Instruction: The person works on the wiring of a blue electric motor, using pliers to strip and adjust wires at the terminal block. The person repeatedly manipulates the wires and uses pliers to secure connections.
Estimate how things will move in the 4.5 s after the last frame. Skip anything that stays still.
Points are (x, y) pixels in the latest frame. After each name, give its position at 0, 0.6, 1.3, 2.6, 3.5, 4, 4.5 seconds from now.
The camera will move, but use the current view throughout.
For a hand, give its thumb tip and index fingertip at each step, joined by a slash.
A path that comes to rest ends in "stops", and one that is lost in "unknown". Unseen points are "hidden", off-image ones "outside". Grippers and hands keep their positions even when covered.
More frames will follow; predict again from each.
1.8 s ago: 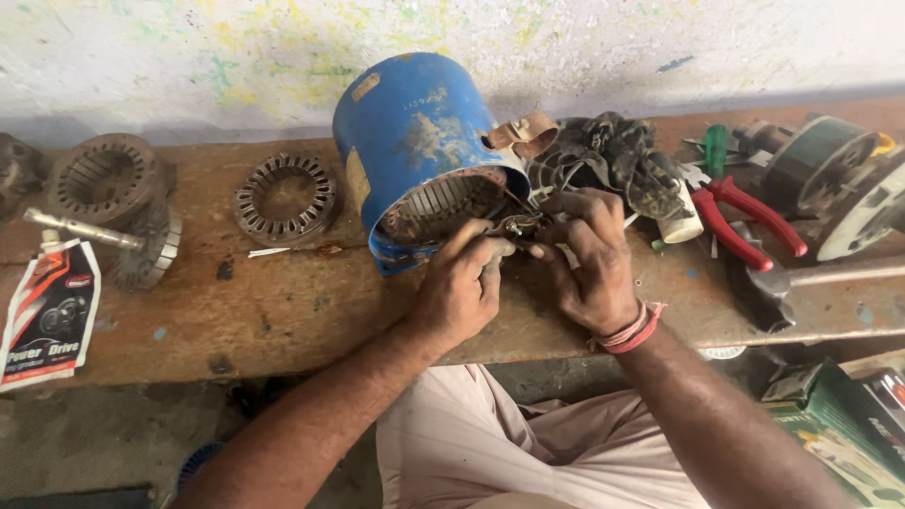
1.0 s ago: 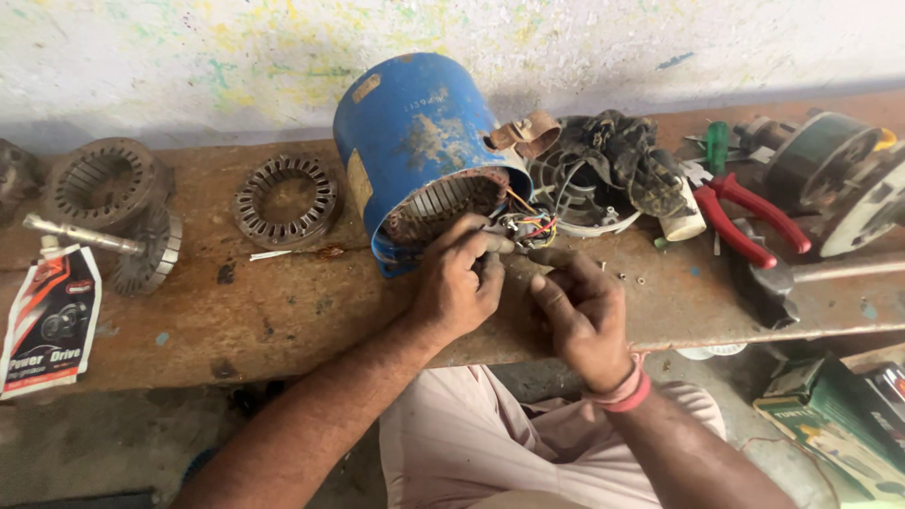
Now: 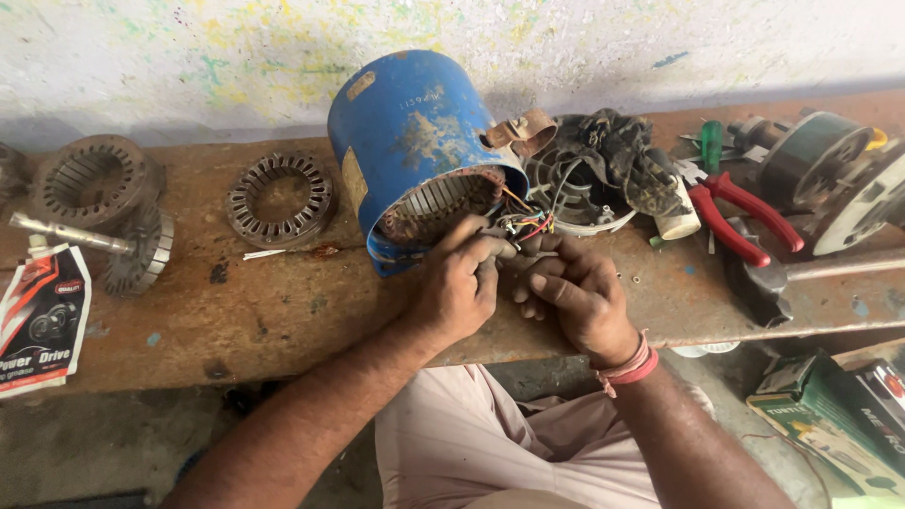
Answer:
left hand: (489, 259)/(505, 251) (494, 259)/(509, 243) (494, 255)/(506, 247) (505, 263)/(505, 225) (506, 271)/(522, 221) stops
right hand: (538, 276)/(527, 251) (544, 272)/(529, 250) (547, 272)/(529, 249) (535, 271)/(534, 248) (530, 249)/(535, 263) stops

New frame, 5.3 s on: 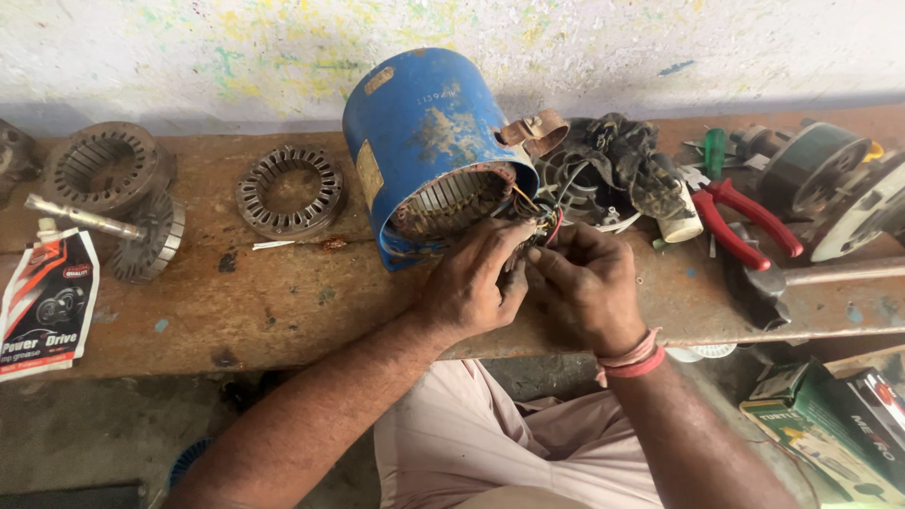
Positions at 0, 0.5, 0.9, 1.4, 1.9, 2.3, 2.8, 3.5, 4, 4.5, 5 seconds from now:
left hand: (517, 267)/(532, 220) (514, 263)/(529, 219) (512, 248)/(511, 211) (518, 258)/(520, 214) (523, 261)/(525, 218) (525, 267)/(529, 221) (520, 258)/(522, 214) (525, 265)/(529, 219) (512, 256)/(530, 219) stops
right hand: (537, 254)/(541, 252) (553, 247)/(560, 260) (605, 207)/(614, 199) (573, 256)/(584, 234) (537, 256)/(545, 240) (543, 256)/(547, 243) (576, 262)/(575, 245) (649, 261)/(656, 241) (534, 259)/(537, 232) (528, 256)/(538, 246) (533, 257)/(542, 249)

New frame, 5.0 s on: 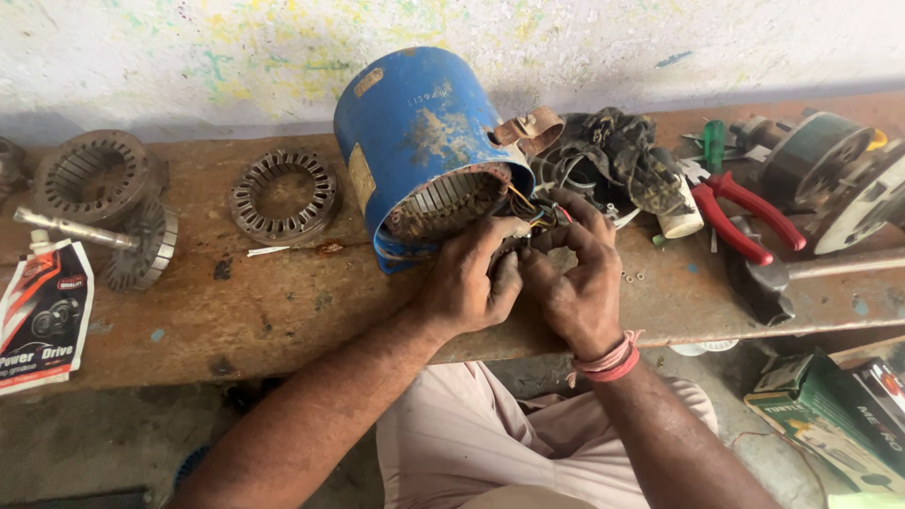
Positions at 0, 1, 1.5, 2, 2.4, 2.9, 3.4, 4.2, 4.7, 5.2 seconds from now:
red-handled pliers: (731, 202) (731, 202) (731, 202) (731, 202) (731, 202) (731, 202) (731, 202) (709, 199) (721, 190) (624, 291)
left hand: (510, 256)/(522, 225) (498, 243)/(508, 217) (500, 244)/(510, 216) (500, 243)/(512, 216) (497, 241)/(511, 216) (503, 247)/(509, 219) (504, 246)/(515, 218) (511, 255)/(515, 219) (519, 260)/(515, 217) (522, 259)/(516, 218)
right hand: (528, 256)/(538, 248) (578, 227)/(586, 223) (531, 274)/(527, 234) (551, 254)/(520, 229) (548, 246)/(522, 231) (569, 219)/(556, 204) (538, 254)/(542, 238) (701, 221)/(720, 184) (717, 243)/(740, 203) (644, 336)/(633, 293)

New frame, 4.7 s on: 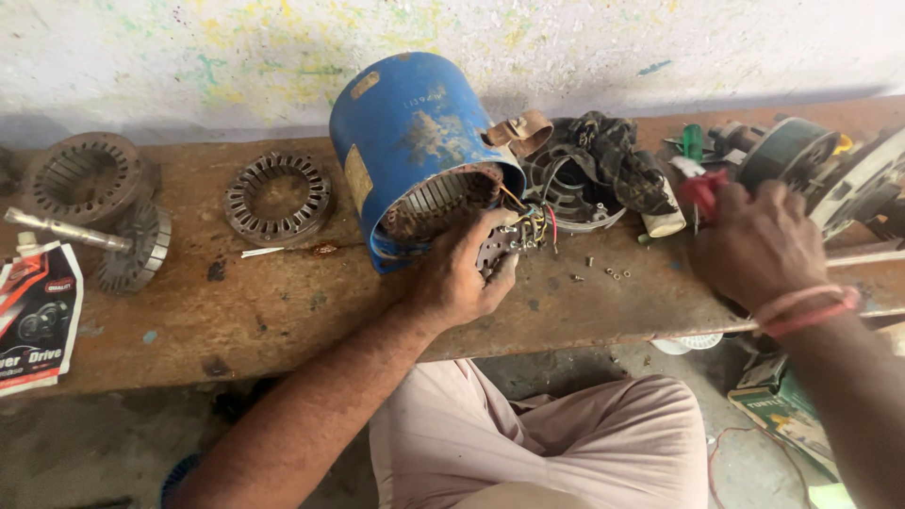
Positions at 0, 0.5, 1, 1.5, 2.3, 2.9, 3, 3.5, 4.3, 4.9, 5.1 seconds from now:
red-handled pliers: (706, 189) (615, 286) (569, 256) (576, 245) (567, 252) (566, 243) stops
right hand: (702, 241)/(723, 202) (635, 330)/(624, 288) (616, 289)/(606, 242) (616, 270)/(619, 224) (613, 292)/(634, 273) (612, 267)/(605, 214) (611, 265)/(604, 215) (603, 262)/(607, 220) (610, 277)/(593, 226) (597, 265)/(593, 218) (600, 262)/(597, 217)

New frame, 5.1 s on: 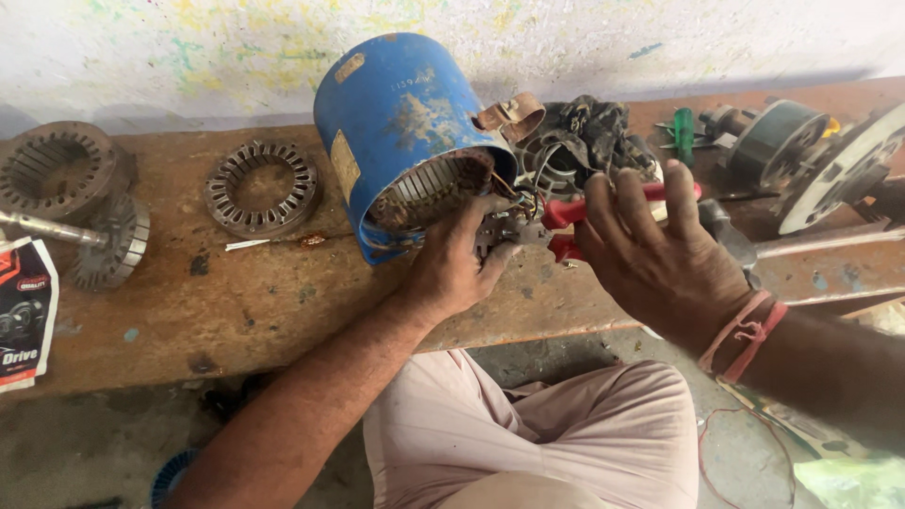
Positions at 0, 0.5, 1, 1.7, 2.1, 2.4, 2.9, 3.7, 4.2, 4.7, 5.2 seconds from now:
red-handled pliers: (564, 229) (561, 229) (560, 231) (566, 232) (568, 233) (572, 233) (573, 233) (702, 157) (697, 166) stops
left hand: (515, 245)/(503, 205) (514, 246)/(501, 205) (514, 246)/(501, 205) (517, 249)/(503, 208) (519, 249)/(504, 207) (517, 247)/(506, 204) (516, 247)/(505, 204) (492, 233)/(501, 201) stops
right hand: (595, 248)/(591, 203) (593, 249)/(582, 199) (594, 248)/(588, 199) (606, 255)/(613, 220) (609, 258)/(621, 225) (615, 264)/(621, 233) (609, 265)/(613, 226) (691, 211)/(723, 189) (656, 176)/(679, 132) (529, 243)/(524, 198) (519, 248)/(517, 213)

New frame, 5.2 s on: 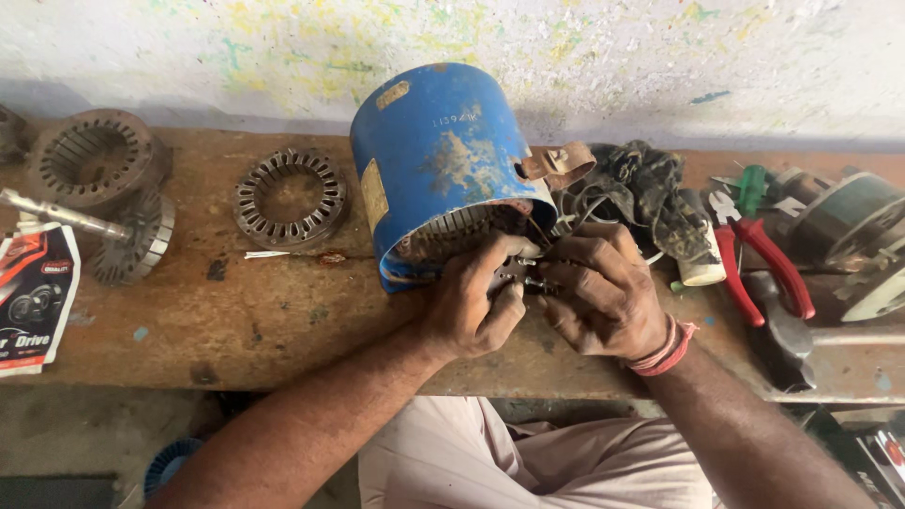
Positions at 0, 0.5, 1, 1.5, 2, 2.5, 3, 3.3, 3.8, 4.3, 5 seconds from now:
right hand: (542, 301)/(545, 268) (536, 298)/(536, 274) (537, 291)/(559, 266) (541, 288)/(546, 271) (577, 284)/(566, 272) (577, 272)/(569, 250) (565, 271)/(556, 254) (565, 271)/(562, 259) (562, 281)/(564, 262) (559, 283)/(562, 266) (553, 289)/(554, 273)

